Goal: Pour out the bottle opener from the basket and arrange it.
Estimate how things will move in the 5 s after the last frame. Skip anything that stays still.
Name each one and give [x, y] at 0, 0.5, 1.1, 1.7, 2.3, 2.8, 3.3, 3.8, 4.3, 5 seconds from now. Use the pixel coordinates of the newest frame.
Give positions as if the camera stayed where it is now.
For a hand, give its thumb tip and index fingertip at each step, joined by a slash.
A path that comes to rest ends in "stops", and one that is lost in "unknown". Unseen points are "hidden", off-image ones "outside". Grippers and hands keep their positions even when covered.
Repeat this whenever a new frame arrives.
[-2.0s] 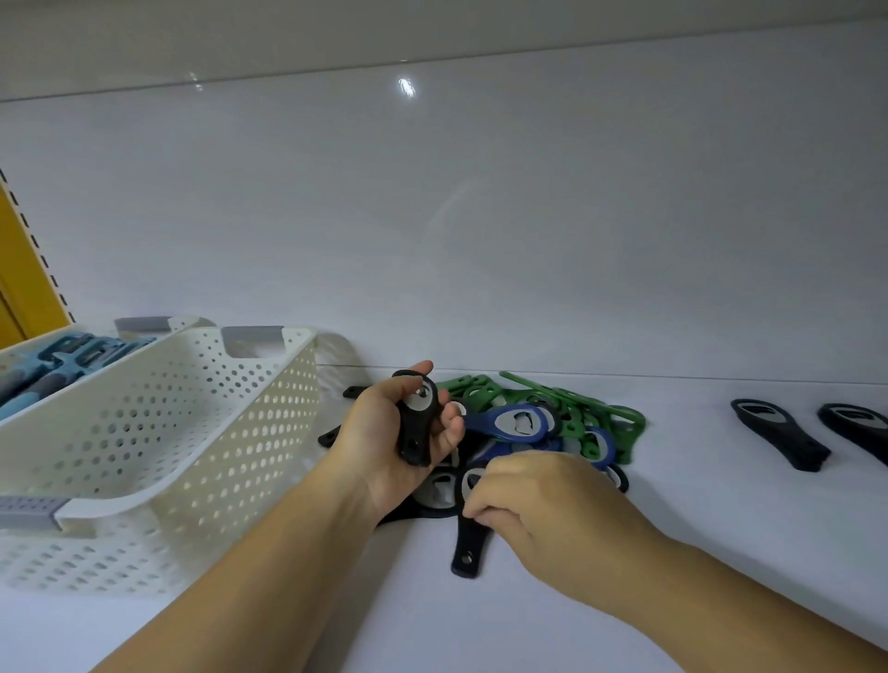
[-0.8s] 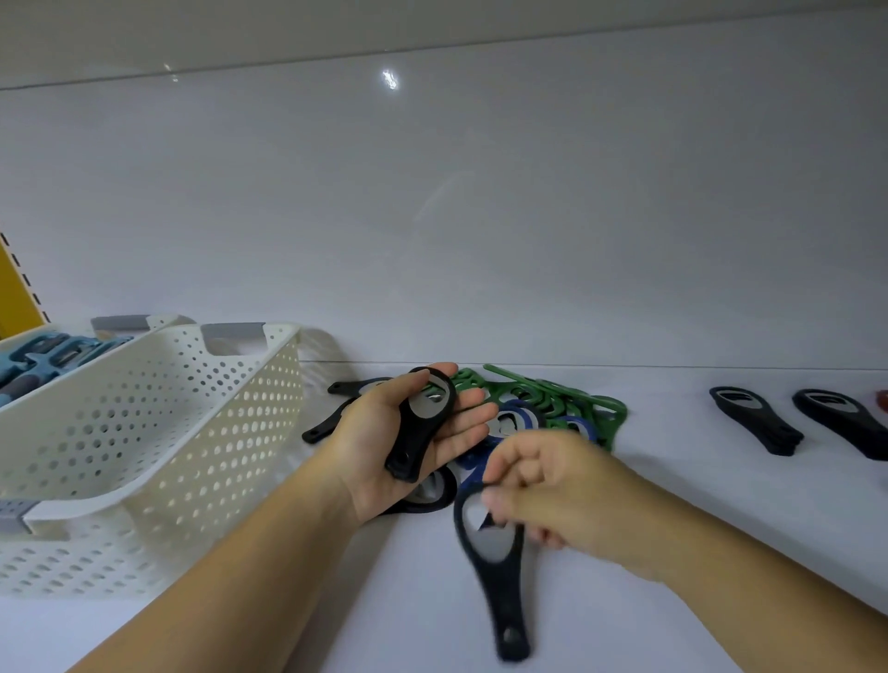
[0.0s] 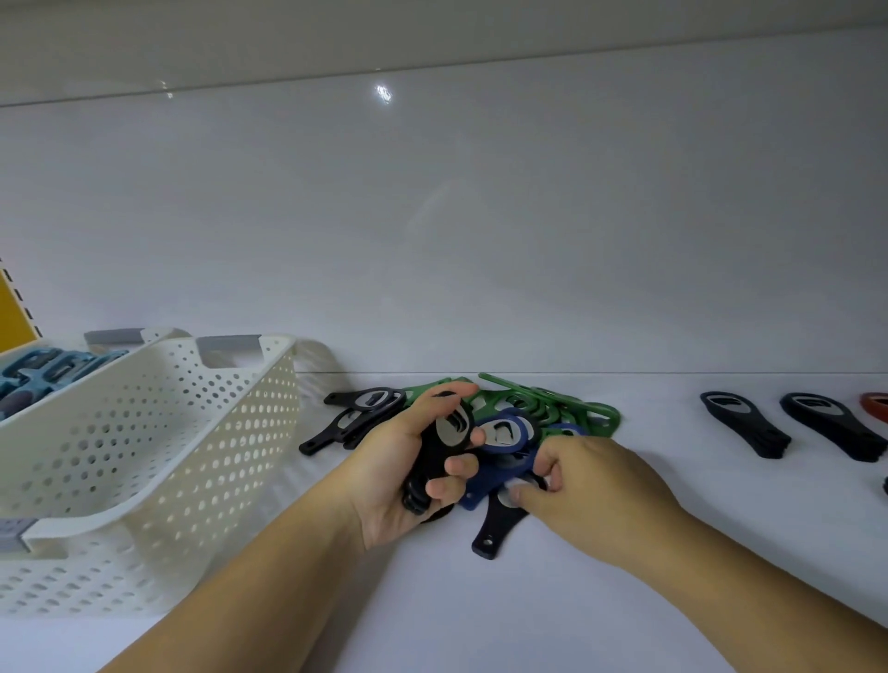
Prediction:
stack of black bottle openers: [437, 455] [457, 462] [511, 488] [493, 482] [535, 478] [493, 495] [588, 650] [859, 545] [810, 519] [810, 519]
black bottle opener: [502, 513] [514, 527] [502, 468] hidden hidden hidden hidden hidden hidden hidden
left hand: [468, 400]/[483, 386] [477, 398]/[486, 400] [509, 402]/[547, 413] [514, 415]/[508, 398] [564, 489]/[565, 391] [548, 480]/[541, 398] [592, 516]/[571, 422] [583, 554]/[604, 555] [418, 421]/[436, 413] [369, 401]/[369, 404]
right hand: [505, 474]/[540, 473] [530, 486]/[551, 483] [518, 431]/[522, 423] [466, 516]/[486, 535] [521, 524]/[559, 525] [508, 545]/[549, 541] [587, 564]/[624, 584] [844, 556]/outside [577, 475]/[627, 494] [528, 454]/[506, 407]

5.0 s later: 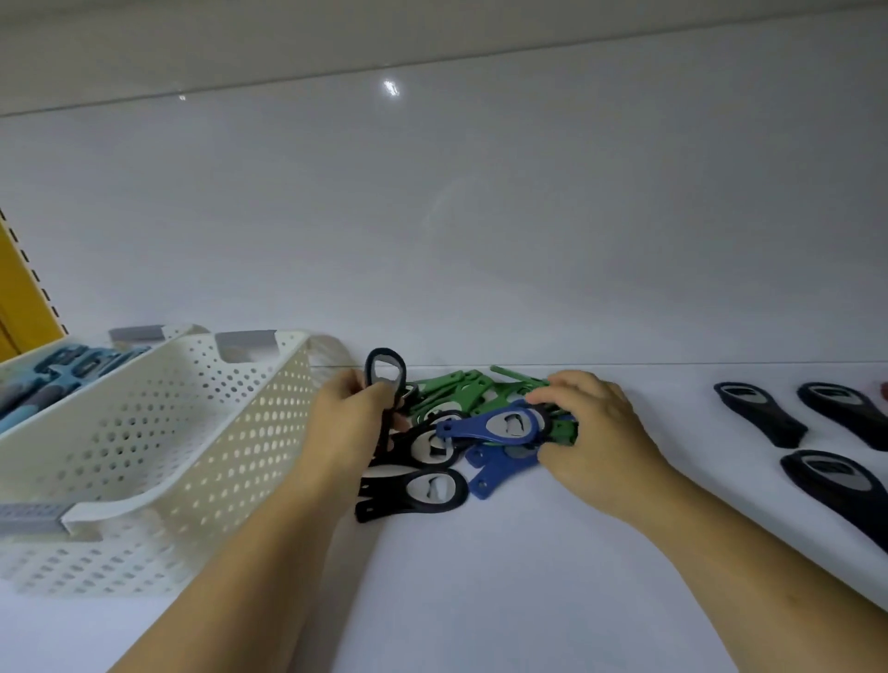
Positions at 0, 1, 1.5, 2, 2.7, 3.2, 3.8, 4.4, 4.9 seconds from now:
stack of black bottle openers: [384, 395] [389, 414] [430, 478] [380, 406] [406, 438] [385, 417] [396, 429] [467, 472] [500, 473]
black bottle opener: hidden [516, 423] [500, 437] hidden hidden hidden hidden hidden hidden
black bottle opener: [416, 488] [416, 488] [414, 493] [412, 497] [414, 422] hidden hidden hidden hidden
left hand: [383, 394]/[383, 396] [399, 389]/[422, 370] [492, 461]/[512, 461] [399, 373]/[403, 340] [453, 423]/[468, 378] [403, 383]/[409, 356] [421, 388]/[424, 375] [514, 442]/[517, 406] [525, 421]/[515, 415]
right hand: [540, 444]/[518, 399] [530, 422]/[519, 422] [489, 412]/[482, 386] [429, 508]/[424, 499] [490, 419]/[484, 411] [428, 515]/[414, 519] [435, 476]/[438, 498] [510, 400]/[512, 403] [467, 526]/[494, 520]

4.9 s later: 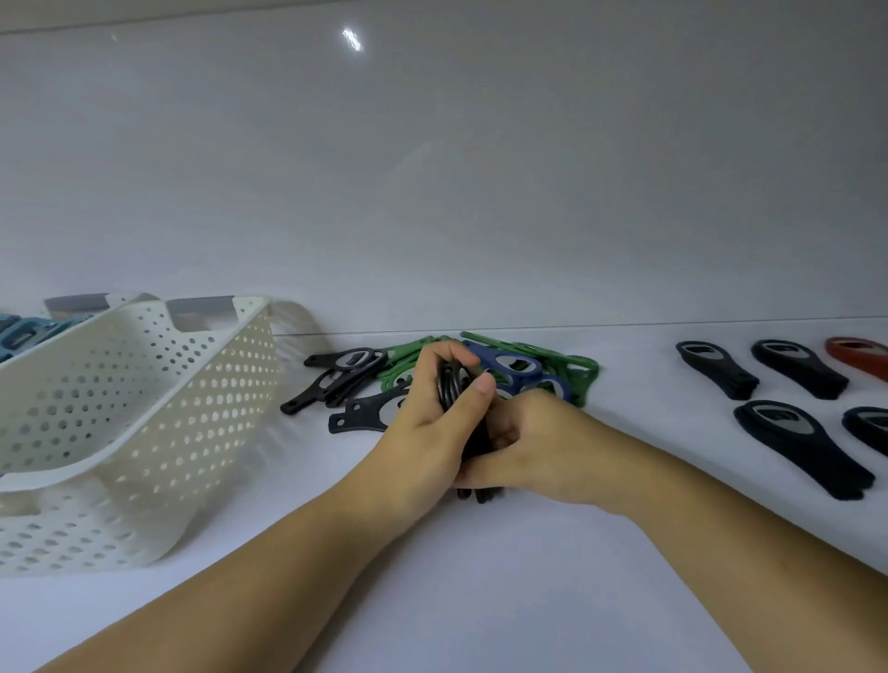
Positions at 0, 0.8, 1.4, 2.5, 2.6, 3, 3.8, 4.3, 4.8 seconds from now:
stack of black bottle openers: [469, 427] [532, 473] [700, 554] outside hidden hidden hidden hidden hidden
stack of black bottle openers: hidden [375, 418] [375, 418] [375, 418] [375, 418] [391, 401] [424, 392] [361, 381] [347, 384]
left hand: [494, 376]/[484, 371] [573, 496]/[588, 381] outside/[653, 448] [431, 363]/[440, 364] [396, 361]/[406, 351] [388, 411]/[402, 385] [437, 353]/[444, 384] [414, 337]/[454, 366] [400, 388]/[410, 347]
right hand: [436, 481]/[464, 476] [515, 530]/[532, 524] [681, 605]/[798, 636] [524, 430]/[564, 467] [474, 396]/[512, 424] [474, 358]/[503, 394] [464, 343]/[466, 366] [468, 342]/[474, 340] [443, 375]/[430, 383]

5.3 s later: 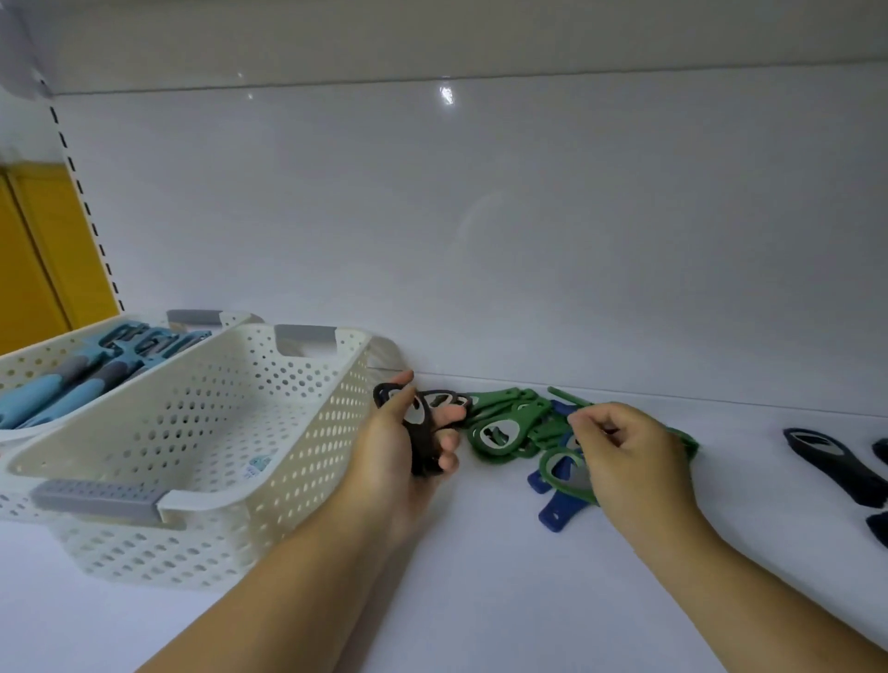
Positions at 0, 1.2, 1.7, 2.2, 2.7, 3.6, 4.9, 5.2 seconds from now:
stack of black bottle openers: [415, 427] [439, 454] [436, 433] [442, 461] [420, 432] [412, 434] [434, 432] [432, 435]
black bottle opener: hidden [455, 392] [452, 411] hidden hidden hidden hidden hidden
black bottle opener: hidden hidden hidden [450, 411] [432, 409] hidden hidden hidden
black bottle opener: hidden hidden hidden hidden hidden [410, 401] [455, 334] [458, 389]
left hand: [420, 390]/[438, 384] [441, 395]/[494, 429] [464, 420]/[490, 409] [470, 424]/[476, 428] [440, 392]/[472, 394] [387, 370]/[450, 383] [450, 358]/[468, 373] [422, 357]/[496, 396]
right hand: [577, 415]/[568, 435] [471, 390]/[475, 383] [469, 376]/[446, 370] [467, 384]/[458, 385] [451, 382]/[432, 371] [438, 384]/[425, 386] [472, 338]/[479, 312] [468, 355]/[454, 342]

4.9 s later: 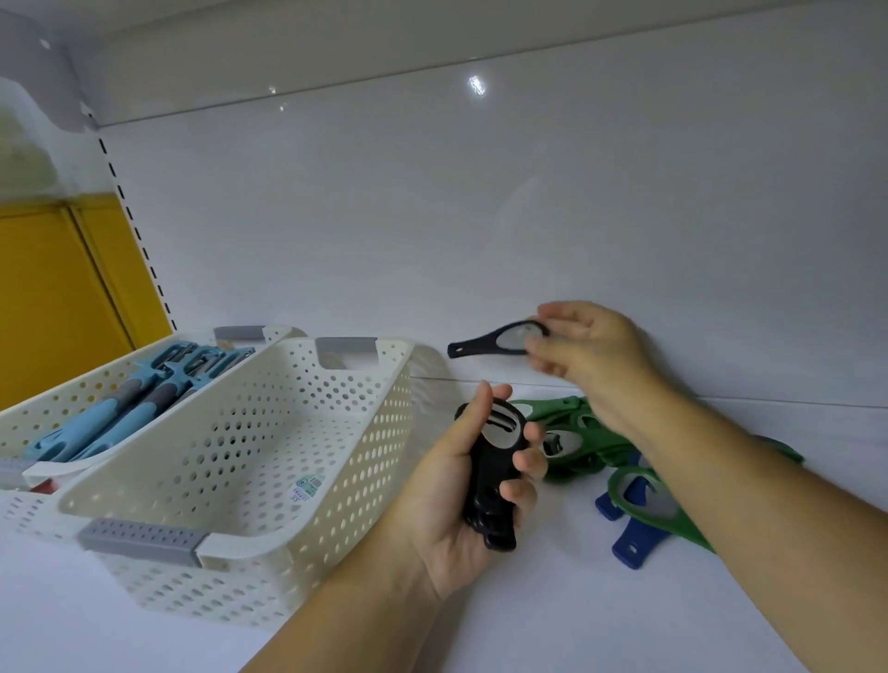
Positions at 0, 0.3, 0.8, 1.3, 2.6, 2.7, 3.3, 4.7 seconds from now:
stack of black bottle openers: [493, 472] [488, 472] [488, 460] [612, 527] [686, 547] [691, 556] [674, 546] outside
black bottle opener: [502, 340] [512, 404] hidden hidden hidden hidden hidden hidden
left hand: [502, 372]/[522, 387] [470, 371]/[557, 413] [522, 410]/[546, 399] [672, 495]/[659, 426] [775, 648]/[719, 429] [772, 641]/[742, 445] [762, 625]/[734, 458] [749, 632]/[705, 531]
right hand: [522, 344]/[528, 314] [520, 365]/[505, 352] [561, 409]/[558, 419] [594, 623]/[590, 596] [625, 624]/[710, 641] [618, 629]/[705, 643] [613, 636]/[645, 619] [882, 483]/outside

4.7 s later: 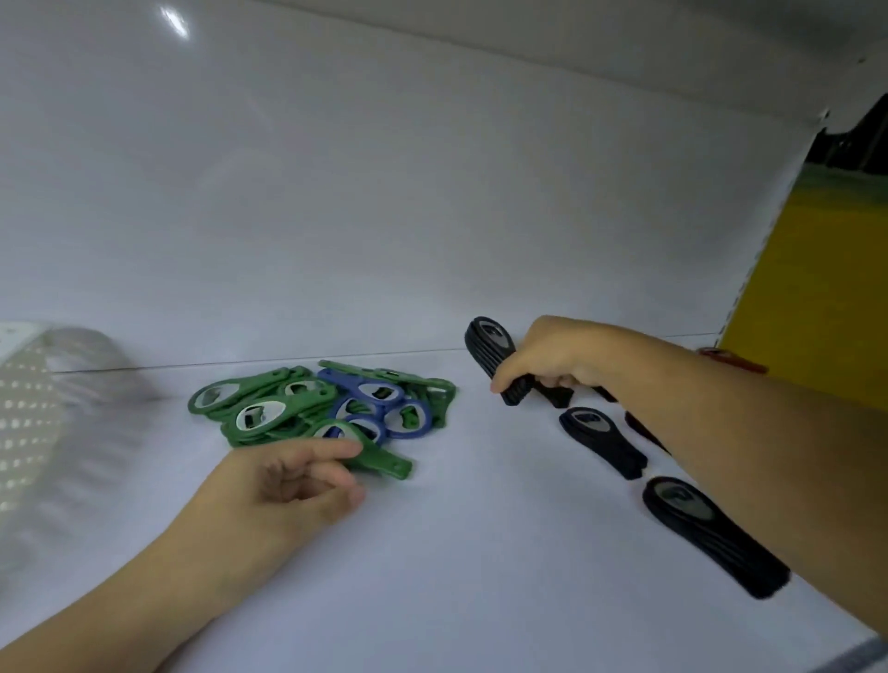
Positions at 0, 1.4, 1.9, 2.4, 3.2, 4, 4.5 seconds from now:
stack of black bottle openers: [497, 358] [503, 383] stops
green bottle opener: [361, 450] [361, 450] [364, 482] [200, 462] [138, 488] stops
pile of green bottle openers: [305, 402] [305, 402] [325, 389] [327, 394] [363, 380] stops
stack of blue bottle openers: [364, 389] [364, 389] [364, 389] [364, 389] [340, 403] [250, 395] [328, 440]
blue bottle opener: hidden hidden hidden [373, 442] [377, 420] [340, 434] [343, 429]
blue bottle opener: hidden hidden hidden [259, 476] [259, 476] [259, 476] [271, 490]
left hand: [380, 516]/[369, 453] [272, 447]/[298, 452] [368, 495]/[386, 431] [218, 453]/[221, 412] [314, 383]/[331, 378] [268, 391]/[280, 373] [352, 417]/[356, 399]
right hand: [485, 392]/[520, 380] [421, 397]/[418, 393] [353, 444]/[368, 388] [353, 458]/[381, 426] [390, 369]/[398, 392] [344, 454]/[361, 464] [375, 387]/[379, 420]

